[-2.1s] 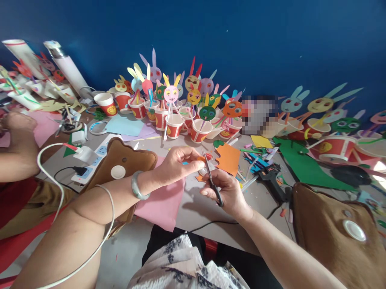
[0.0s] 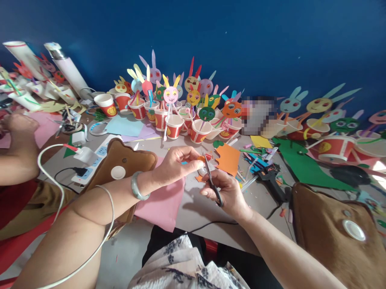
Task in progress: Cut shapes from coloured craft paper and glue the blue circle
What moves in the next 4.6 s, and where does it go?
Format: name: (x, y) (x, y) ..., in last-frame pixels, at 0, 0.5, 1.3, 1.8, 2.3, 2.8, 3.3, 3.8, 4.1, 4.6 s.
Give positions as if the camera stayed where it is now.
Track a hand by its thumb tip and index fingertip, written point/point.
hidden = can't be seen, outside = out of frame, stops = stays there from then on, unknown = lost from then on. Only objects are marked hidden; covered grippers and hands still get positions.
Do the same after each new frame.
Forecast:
black-handled scissors: (211, 181) (211, 180) (211, 181) (211, 181) (211, 181) (211, 181) (211, 181) (211, 180) (210, 178) (234, 166)
small orange paper circle: (201, 159) (201, 158) (203, 160) (202, 160) (201, 159) (200, 159) (200, 158) (199, 157) (199, 156) (199, 176)
left hand: (204, 163)/(201, 165) (203, 161)/(200, 163) (205, 162)/(201, 165) (204, 164)/(201, 165) (203, 163)/(199, 165) (201, 162)/(196, 164) (200, 161)/(195, 163) (199, 158)/(196, 161) (197, 158)/(196, 158) (198, 176)/(196, 178)
right hand: (200, 192)/(205, 183) (200, 192)/(205, 183) (200, 191)/(205, 181) (201, 192)/(205, 183) (201, 192)/(205, 183) (200, 192)/(205, 183) (200, 192)/(204, 184) (199, 191)/(204, 183) (199, 190)/(204, 183) (216, 167)/(223, 164)

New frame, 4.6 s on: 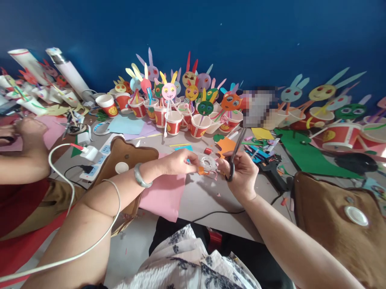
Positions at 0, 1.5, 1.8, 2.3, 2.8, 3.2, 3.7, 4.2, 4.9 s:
black-handled scissors: (233, 157) (216, 167) (218, 168) (217, 164) stops
small orange paper circle: (200, 169) (183, 177) hidden hidden hidden hidden hidden hidden hidden
left hand: (199, 169)/(197, 171) (175, 176)/(171, 182) (180, 169)/(180, 174) (200, 172)/(202, 176) (200, 167)/(197, 171) (198, 166)/(202, 164) (186, 167)/(182, 171) (175, 176)/(174, 181) (186, 170)/(186, 174)
right hand: (215, 159)/(222, 157) (209, 166)/(212, 164) (209, 166)/(212, 163) (210, 164)/(213, 158) (206, 166)/(211, 159) (209, 167)/(211, 161) (208, 163)/(213, 160) stops

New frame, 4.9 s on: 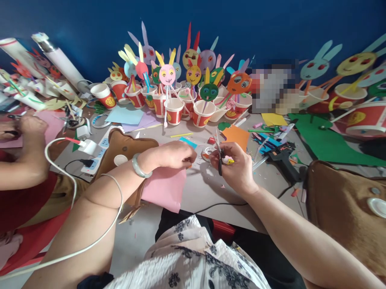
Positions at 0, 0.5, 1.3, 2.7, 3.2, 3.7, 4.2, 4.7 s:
black-handled scissors: (220, 155) (220, 155) (223, 165) (231, 153) (221, 161) (214, 164) stops
orange paper scrap: (206, 158) (206, 158) hidden (209, 152) (202, 136) (207, 140) (209, 144) (208, 144)
left hand: (188, 161)/(189, 166) (185, 162)/(186, 170) (214, 147)/(206, 167) (208, 155)/(203, 154) (202, 138)/(196, 141) (207, 144)/(202, 145) (208, 147)/(203, 149) (208, 147)/(203, 149)
right hand: (211, 154)/(216, 151) (212, 155)/(216, 151) (217, 161)/(214, 157) (212, 156)/(222, 147) (205, 163)/(211, 153) (199, 170)/(206, 162) stops

